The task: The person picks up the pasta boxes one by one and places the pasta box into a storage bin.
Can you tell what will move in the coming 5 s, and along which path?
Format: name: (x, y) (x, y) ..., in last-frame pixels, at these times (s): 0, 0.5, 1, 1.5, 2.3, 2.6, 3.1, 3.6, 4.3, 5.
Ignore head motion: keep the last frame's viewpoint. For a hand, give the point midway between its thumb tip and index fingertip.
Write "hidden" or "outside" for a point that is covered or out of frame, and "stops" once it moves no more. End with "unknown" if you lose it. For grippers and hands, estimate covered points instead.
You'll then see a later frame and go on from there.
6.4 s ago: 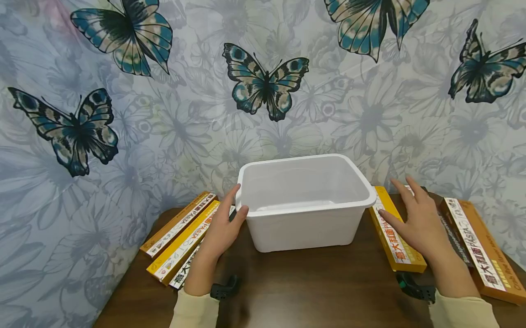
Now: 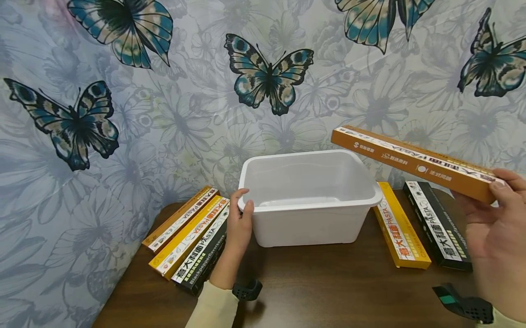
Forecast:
brown pasta box: (415, 164) (366, 174) (348, 186) (339, 189) (330, 196) hidden hidden hidden hidden hidden
right hand: (494, 177) (441, 169) (413, 170) (389, 172) (369, 177) (365, 179) (366, 180) (371, 181) (387, 188) (441, 198)

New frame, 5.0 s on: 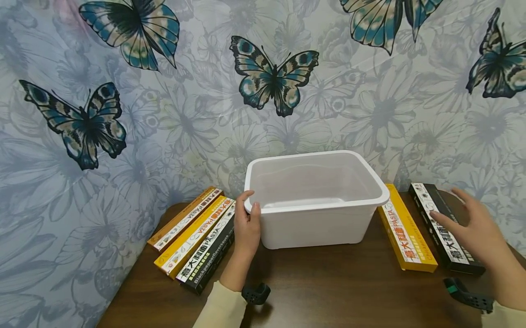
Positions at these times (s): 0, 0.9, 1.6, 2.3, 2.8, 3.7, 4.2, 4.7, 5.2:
black pasta box: (443, 227) (443, 227) (442, 224) (438, 215) (443, 213) (455, 205) (443, 195) (429, 182) (414, 170)
right hand: (448, 200) (464, 236) (462, 244) (472, 243) (482, 229) (506, 218) unknown

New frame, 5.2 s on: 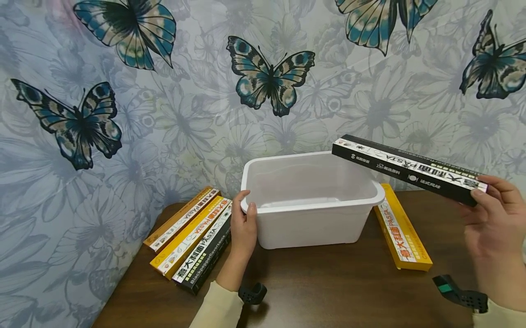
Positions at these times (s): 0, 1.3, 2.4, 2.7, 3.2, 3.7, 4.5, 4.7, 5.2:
black pasta box: (408, 169) (348, 185) (320, 194) (320, 194) (307, 203) stops
right hand: (479, 183) (407, 170) (367, 177) (366, 179) (366, 180) (376, 180) (396, 208) (398, 217) (404, 234)

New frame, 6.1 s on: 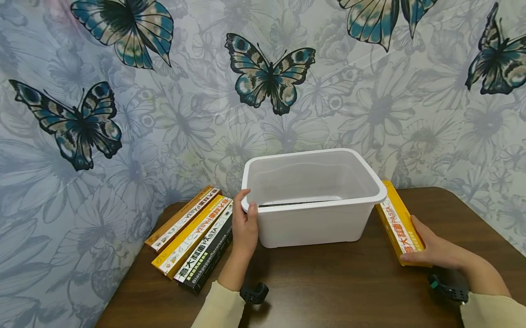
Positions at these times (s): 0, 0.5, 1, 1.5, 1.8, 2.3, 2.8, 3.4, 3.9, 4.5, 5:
yellow pasta box: (399, 222) (403, 220) (407, 216) (413, 213) (418, 208) (424, 204) (430, 200) (428, 183) (433, 169) (406, 180) (388, 182)
right hand: (410, 235) (419, 234) (435, 233) (443, 227) (450, 214) (463, 205) (471, 202) (486, 190) (506, 180) (482, 178) (461, 177)

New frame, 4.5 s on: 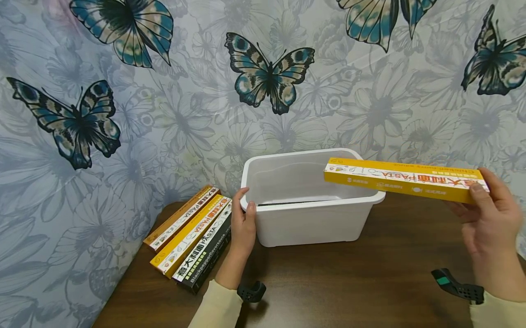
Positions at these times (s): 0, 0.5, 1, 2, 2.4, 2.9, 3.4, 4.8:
yellow pasta box: (405, 179) (387, 182) (356, 182) (321, 192) (309, 200) stops
left hand: (250, 197) (250, 196) (250, 196) (250, 196) (249, 196) (249, 196) (250, 197) (218, 227)
right hand: (480, 178) (459, 176) (419, 172) (369, 173) (365, 178) (365, 178) (365, 180) (371, 182)

